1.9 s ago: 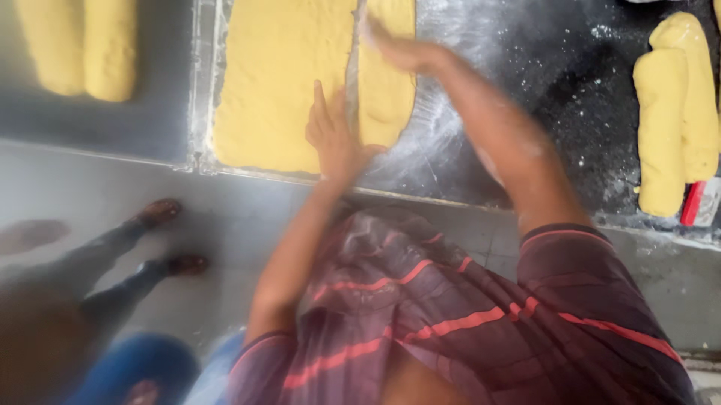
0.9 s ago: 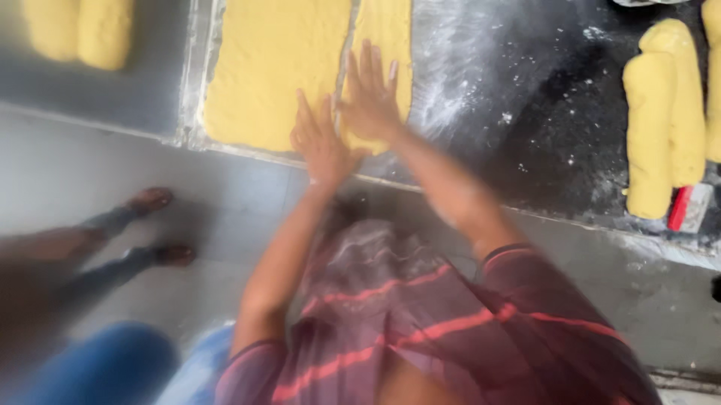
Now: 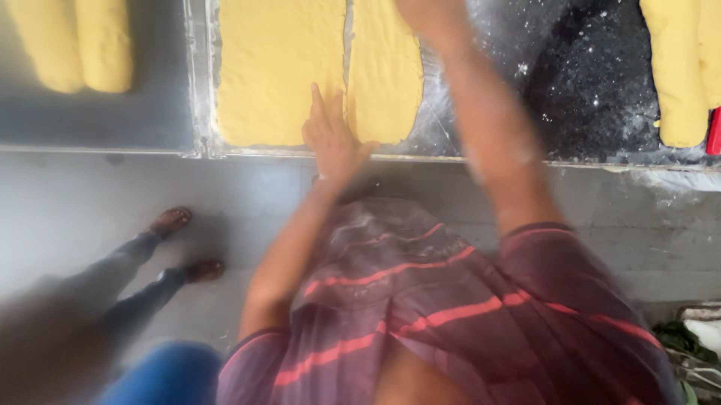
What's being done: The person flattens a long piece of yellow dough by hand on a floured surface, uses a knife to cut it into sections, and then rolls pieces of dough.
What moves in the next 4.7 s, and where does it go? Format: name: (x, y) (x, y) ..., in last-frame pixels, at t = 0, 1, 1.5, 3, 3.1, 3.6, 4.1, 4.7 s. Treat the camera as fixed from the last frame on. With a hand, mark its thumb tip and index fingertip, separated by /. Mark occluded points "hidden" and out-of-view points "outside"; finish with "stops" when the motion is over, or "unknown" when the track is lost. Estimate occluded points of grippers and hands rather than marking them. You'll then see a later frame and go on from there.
long yellow dough strip: (383, 54) (386, 49) (387, 53) (384, 61) (384, 61) (385, 53) (382, 42) (385, 38)
left hand: (378, 147)/(337, 91) (371, 131)/(375, 105) (309, 97)/(307, 77) (341, 74)/(345, 54) (354, 77)/(360, 57) (401, 103)/(393, 82) (414, 87)/(394, 76) (408, 49)/(388, 34)

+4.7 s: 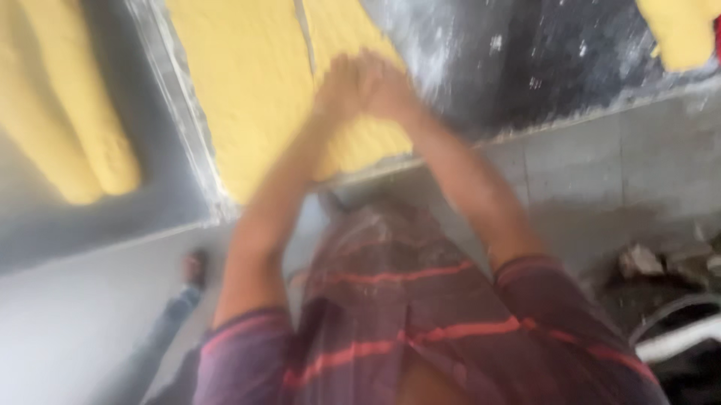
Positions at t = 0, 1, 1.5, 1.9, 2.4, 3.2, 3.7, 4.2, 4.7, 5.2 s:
long yellow dough strip: (351, 56) (342, 46) (346, 39) (341, 25) (335, 6) outside outside outside outside outside
left hand: (377, 62)/(354, 51) (358, 30)/(344, 24) (357, 11)/outside outside outside outside outside outside outside outside
right hand: (358, 74)/(358, 45) (347, 43)/(347, 28) (333, 8)/(337, 3) outside outside outside outside outside outside outside

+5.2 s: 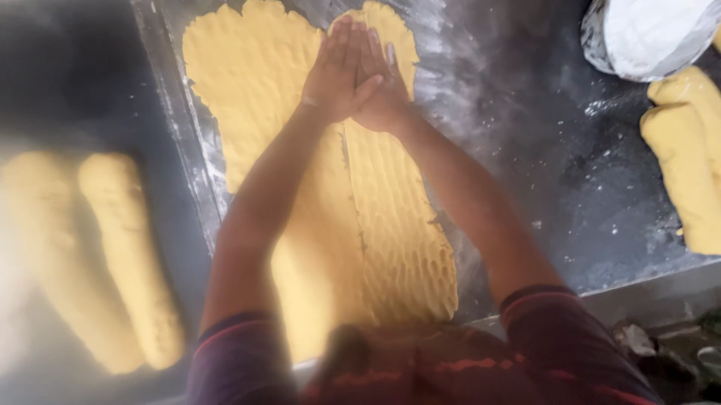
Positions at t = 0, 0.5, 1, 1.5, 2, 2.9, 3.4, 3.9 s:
long yellow dough strip: (385, 160) (392, 174) (389, 182) (385, 194) (394, 218) (401, 282) (405, 291) (411, 307)
left hand: (383, 68)/(364, 38) (358, 112)/(349, 84) (354, 162)/(348, 133) (360, 204)/(355, 174) (369, 243)/(365, 213) (404, 335)/(401, 281) (439, 356)/(441, 303) (444, 368)/(452, 326)
right hand: (351, 86)/(357, 45) (344, 135)/(347, 105) (347, 195)/(350, 157) (353, 249)/(358, 203) (363, 295)/(368, 251) (431, 385)/(430, 375) outside outside

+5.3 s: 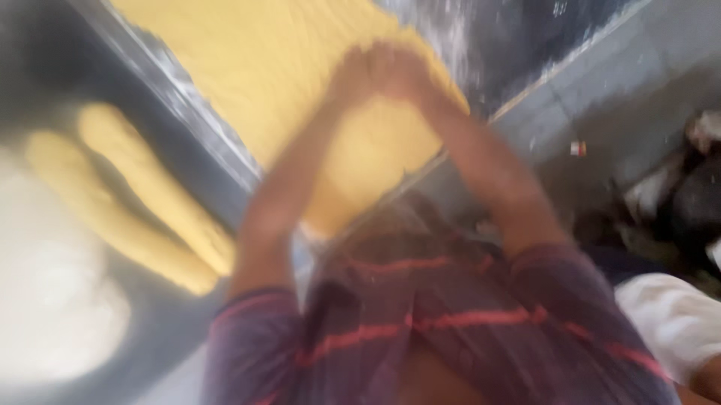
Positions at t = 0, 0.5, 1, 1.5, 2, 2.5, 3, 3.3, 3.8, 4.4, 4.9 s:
long yellow dough strip: (366, 51) (353, 30) (345, 32) (344, 23) (344, 24) (343, 27) (341, 18) (342, 20) (330, 12) stops
left hand: (383, 52)/(366, 45) (359, 30)/(345, 15) outside outside outside outside outside outside outside outside outside
right hand: (369, 61)/(370, 45) (339, 34)/(337, 12) (326, 9)/outside outside outside outside outside outside outside outside outside

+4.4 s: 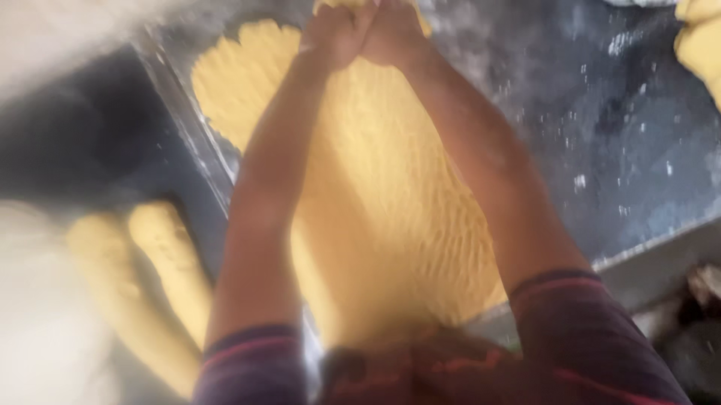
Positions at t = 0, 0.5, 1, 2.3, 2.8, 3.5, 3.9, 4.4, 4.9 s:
long yellow dough strip: (410, 166) (408, 162) (407, 151) (410, 141) (404, 150) (410, 168) (413, 157) stops
left hand: (375, 17)/(355, 16) outside outside (313, 15)/outside (288, 5)/outside (382, 49)/(373, 17) (403, 53)/(394, 25) (399, 17)/(386, 0) (410, 9)/outside
right hand: (357, 31)/(364, 14) (353, 15)/outside outside (306, 66)/(327, 1) (288, 73)/(307, 14) (368, 82)/(367, 40) (376, 66)/(380, 19) (381, 24)/(384, 9) unknown

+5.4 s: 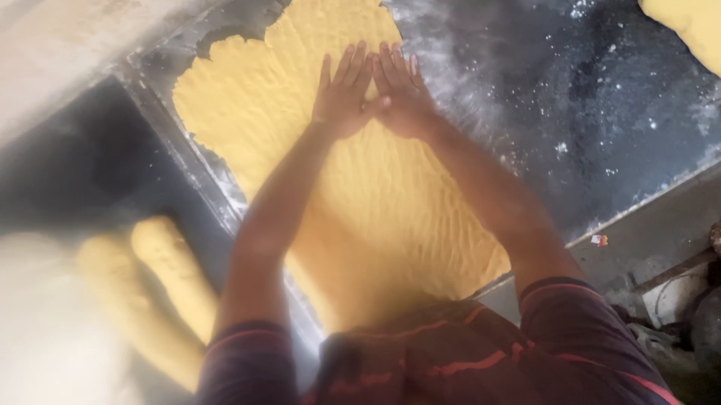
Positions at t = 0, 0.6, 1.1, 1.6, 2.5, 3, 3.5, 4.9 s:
left hand: (387, 103)/(369, 57) (386, 172)/(360, 138) (386, 131)/(368, 106) (378, 95)/(360, 78) (386, 46)/(365, 29) unknown
right hand: (370, 105)/(376, 58) (372, 166)/(375, 135) (362, 140)/(366, 114) (367, 108)/(367, 94) (360, 44)/(367, 36) (348, 30)/(351, 28) unknown

